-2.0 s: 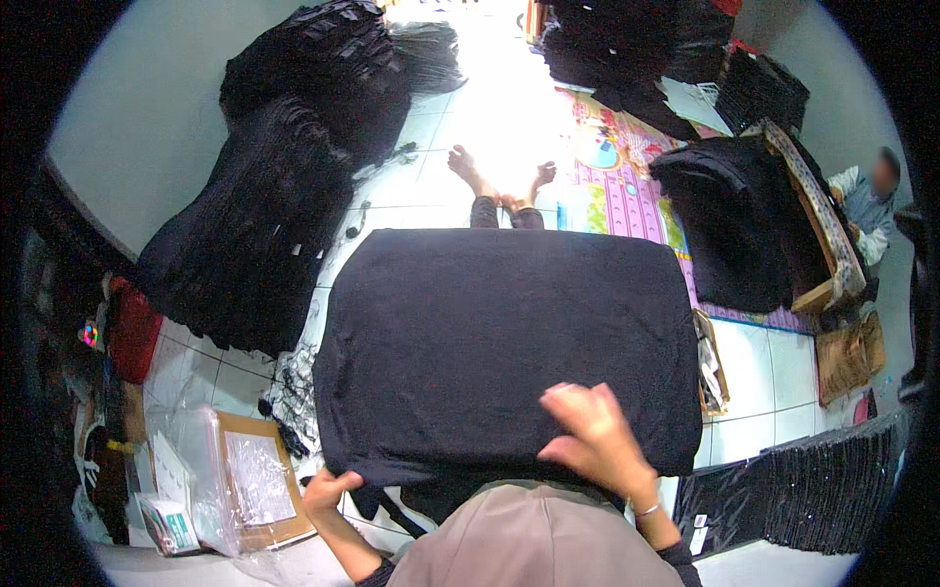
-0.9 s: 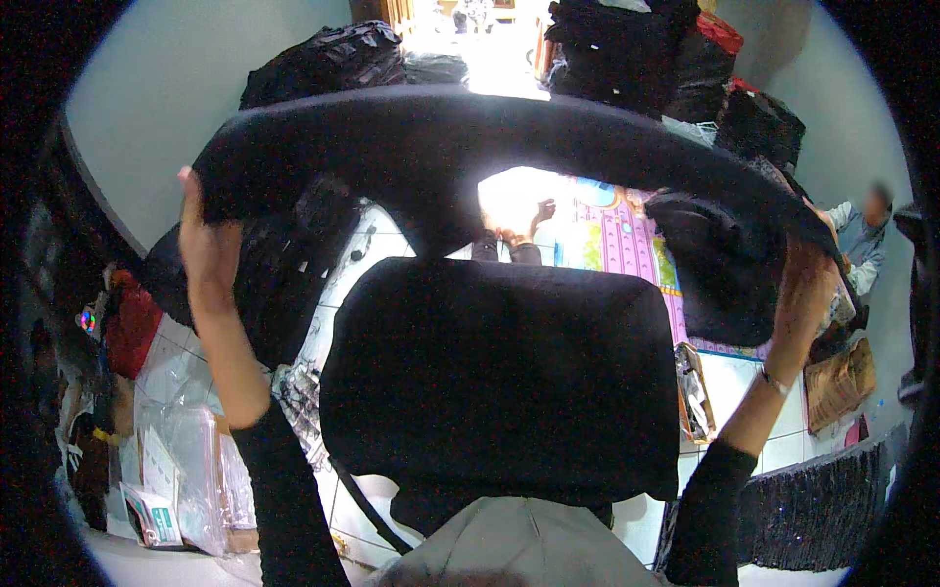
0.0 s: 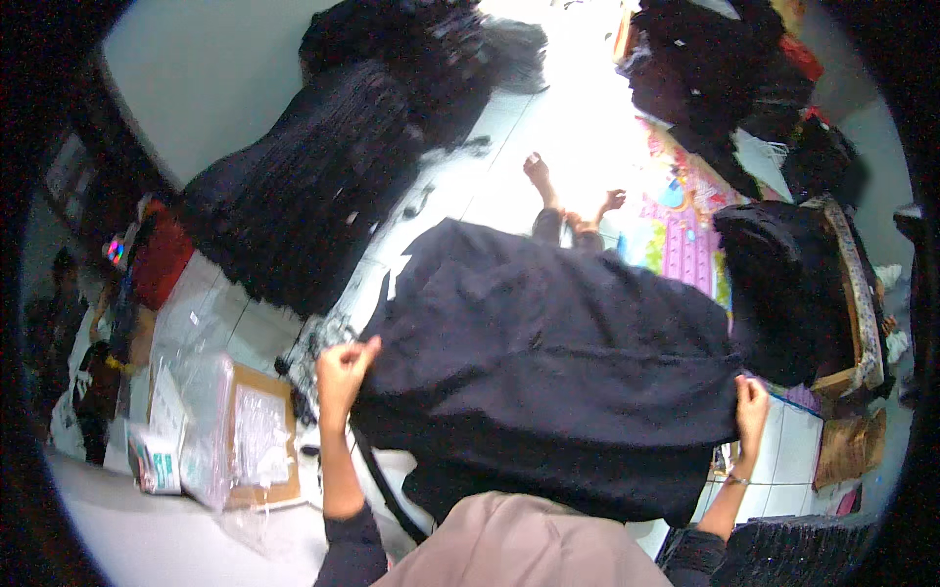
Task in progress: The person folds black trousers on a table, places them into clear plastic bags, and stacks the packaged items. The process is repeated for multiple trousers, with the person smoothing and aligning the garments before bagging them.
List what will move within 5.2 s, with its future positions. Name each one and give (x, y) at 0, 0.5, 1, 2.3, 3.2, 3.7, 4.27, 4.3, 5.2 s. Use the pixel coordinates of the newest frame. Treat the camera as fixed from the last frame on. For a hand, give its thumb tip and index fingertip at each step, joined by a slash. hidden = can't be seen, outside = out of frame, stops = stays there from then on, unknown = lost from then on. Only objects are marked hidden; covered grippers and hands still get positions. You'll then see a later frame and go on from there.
black garment with white tag: (551, 345) (554, 353) (522, 359) (566, 375) (559, 370) (557, 351) (543, 366) (543, 375) (540, 399)
left hand: (377, 344)/(368, 356) (368, 392)/(355, 397) (375, 400)/(372, 396) (359, 379)/(342, 394) (418, 267)/(412, 264) (459, 224)/(448, 228) (400, 305)/(399, 305) (397, 327)/(396, 325) (369, 265)/(370, 292)
right hand: (737, 377)/(738, 387) (726, 424)/(733, 423) (504, 307)/(523, 286) (731, 401)/(726, 416) (603, 389)/(603, 350) (704, 289)/(693, 308) (754, 374)/(761, 368) (751, 393)/(759, 386) (655, 355)/(663, 340)

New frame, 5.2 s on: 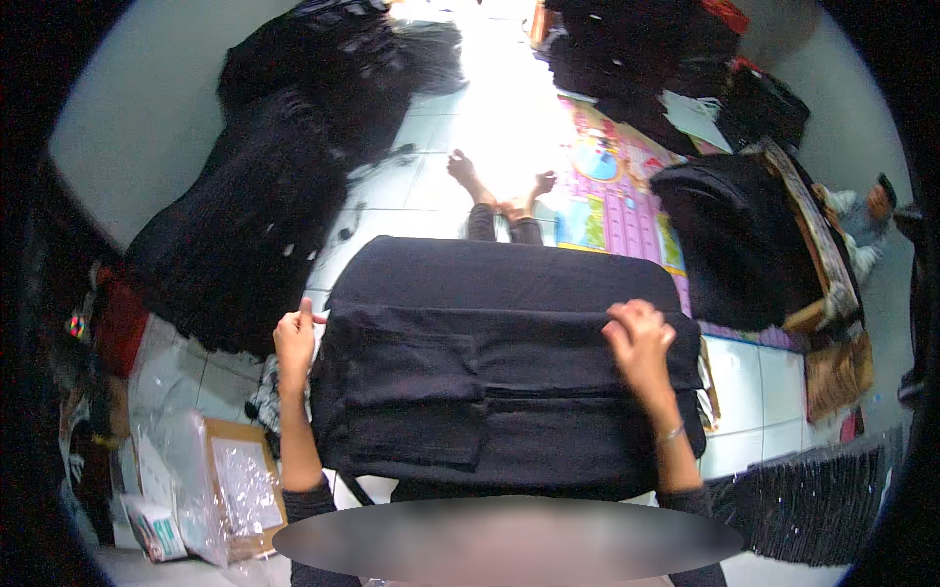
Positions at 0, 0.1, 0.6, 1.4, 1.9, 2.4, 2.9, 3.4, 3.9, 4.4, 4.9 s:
black garment with white tag: (499, 396) (505, 394) (507, 370) (502, 376) (507, 371) (510, 377) (503, 363) (515, 364) (611, 392) (539, 385) (521, 374)
left hand: (308, 296)/(315, 322) (328, 283)/(325, 311) (328, 290)/(301, 269) (382, 369)/(375, 335) (539, 330)/(559, 293) (539, 342)/(574, 316) (400, 340)/(377, 296) (305, 377)/(295, 388) (483, 379)/(459, 327) (407, 396)/(426, 396) (434, 399)/(421, 399)
right hand: (609, 330)/(614, 314) (666, 300)/(673, 291) (670, 312)/(671, 275) (577, 455)/(543, 360) (581, 451)/(480, 421) (539, 420)/(505, 356) (664, 315)/(680, 317) (699, 313)/(688, 313) (795, 390)/(797, 368) (484, 333)/(488, 310) (493, 271)/(506, 258)

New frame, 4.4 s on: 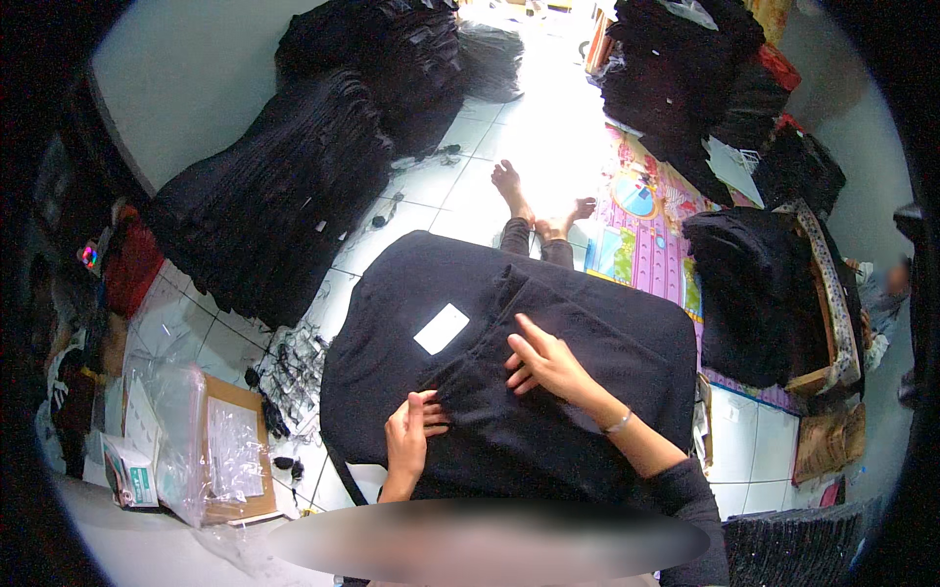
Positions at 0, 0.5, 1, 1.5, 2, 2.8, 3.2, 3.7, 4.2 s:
black garment with white tag: (551, 404) (535, 391) (529, 390) (619, 330) (545, 368) (546, 374) (549, 371) (538, 379) (538, 375)
left hand: (421, 393)/(438, 396) (446, 401)/(433, 398) (433, 385)/(413, 380) (465, 231)/(487, 208) (439, 445)/(444, 427) (479, 275)/(470, 267) (470, 272)/(463, 272) (481, 285)/(455, 279) (456, 438)/(416, 373)
right hand: (508, 344)/(513, 322) (524, 286)/(539, 275) (507, 257)/(532, 275) (551, 447)/(597, 422) (623, 454)/(629, 435) (590, 386)/(598, 373) (621, 296)/(627, 298) (555, 346)/(576, 311) (550, 413)/(567, 379)

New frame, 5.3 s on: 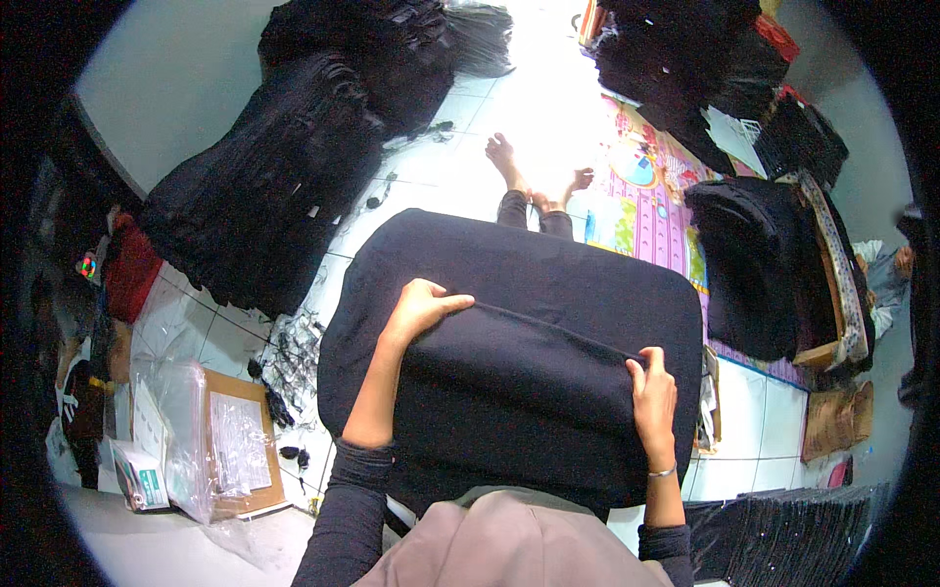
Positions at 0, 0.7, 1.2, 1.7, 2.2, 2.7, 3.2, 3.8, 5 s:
black garment with white tag: (526, 367) (520, 355) (521, 366) (512, 374) (613, 401) (622, 405) (634, 416) (633, 412) (579, 410)
clear plastic bag: hidden (191, 435) (190, 417) (174, 416) (435, 318) (469, 295) (476, 281) (463, 287) (522, 340)
left hand: (473, 301)/(443, 316) (189, 358)/(179, 361) (186, 389)/(182, 400) (145, 394)/(151, 398) (525, 342)/(511, 293) (490, 346)/(494, 310) (452, 353)/(487, 316) (507, 324)/(512, 310) (504, 430)/(456, 386)
right hand: (636, 359)/(649, 352) (536, 320)/(563, 333) (530, 323)/(553, 335) (517, 354)/(537, 341) (638, 390)/(653, 370) (645, 404)/(658, 386) (660, 417)/(673, 402) (658, 424)/(674, 403) (628, 487)/(637, 497)

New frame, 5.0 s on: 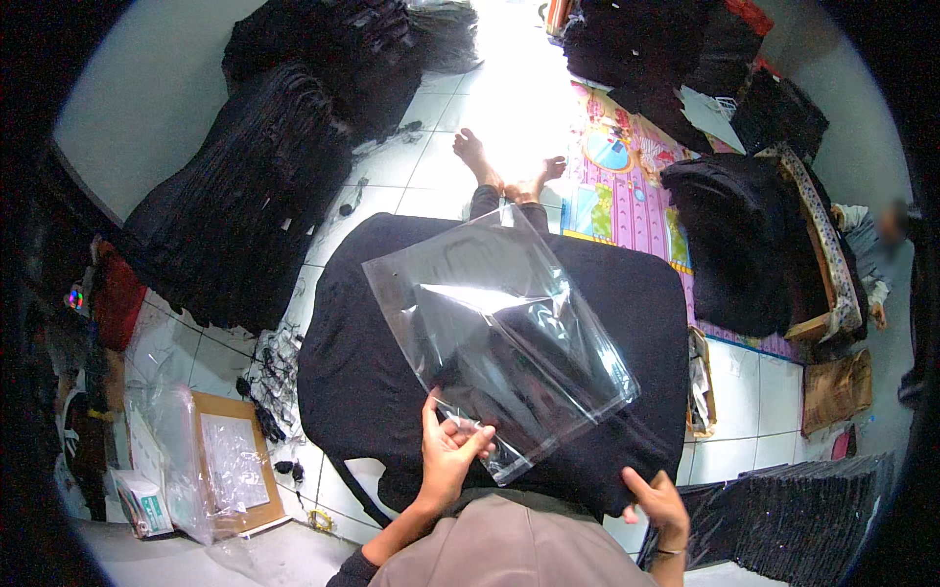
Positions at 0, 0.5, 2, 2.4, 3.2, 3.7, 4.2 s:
black garment with white tag: (566, 404) (528, 355) (503, 320) (510, 320) (499, 330) (607, 207) (542, 351)
clear plastic bag: (499, 338) (512, 333) (503, 320) (511, 328) (499, 333) (607, 207) (545, 354)
left hand: (487, 430)/(437, 389) (512, 446)/(430, 402) (553, 451)/(568, 439) (420, 283)/(414, 255) (382, 318)/(360, 288) (391, 335)/(369, 303) (548, 486)/(566, 459)
right hand: (622, 478)/(633, 487) (609, 392)/(616, 392) (428, 282)/(404, 253) (399, 311)/(393, 280) (572, 315)/(594, 294) (609, 209)/(632, 209) (594, 352)/(618, 305)

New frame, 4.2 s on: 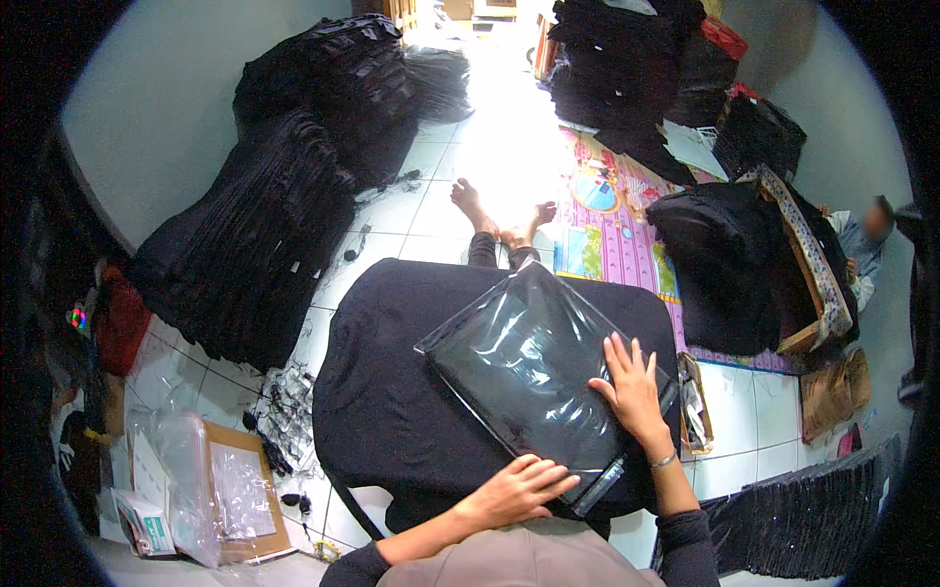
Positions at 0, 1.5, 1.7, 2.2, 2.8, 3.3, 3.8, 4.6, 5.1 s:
black garment with white tag: (540, 382) (539, 281) (521, 344) (521, 375) (522, 367) (526, 346) stops
clear plastic bag: (543, 384) (540, 266) (521, 352) (521, 379) (521, 375) (526, 352) stops
left hand: (553, 507)/(568, 480) (378, 158)/(392, 154) (375, 382)/(385, 372) (521, 292)/(512, 266) (448, 398)/(430, 397) (449, 428)/(422, 402) (435, 439)/(426, 410) (442, 439)/(439, 433) (442, 439)/(440, 433)
right hand: (589, 380)/(609, 336) (690, 225)/(689, 219) (672, 345)/(665, 334) (520, 314)/(529, 280) (598, 379)/(623, 352) (488, 408)/(494, 363) (447, 446)/(452, 433) (669, 431)/(670, 424) (778, 400)/(774, 367)

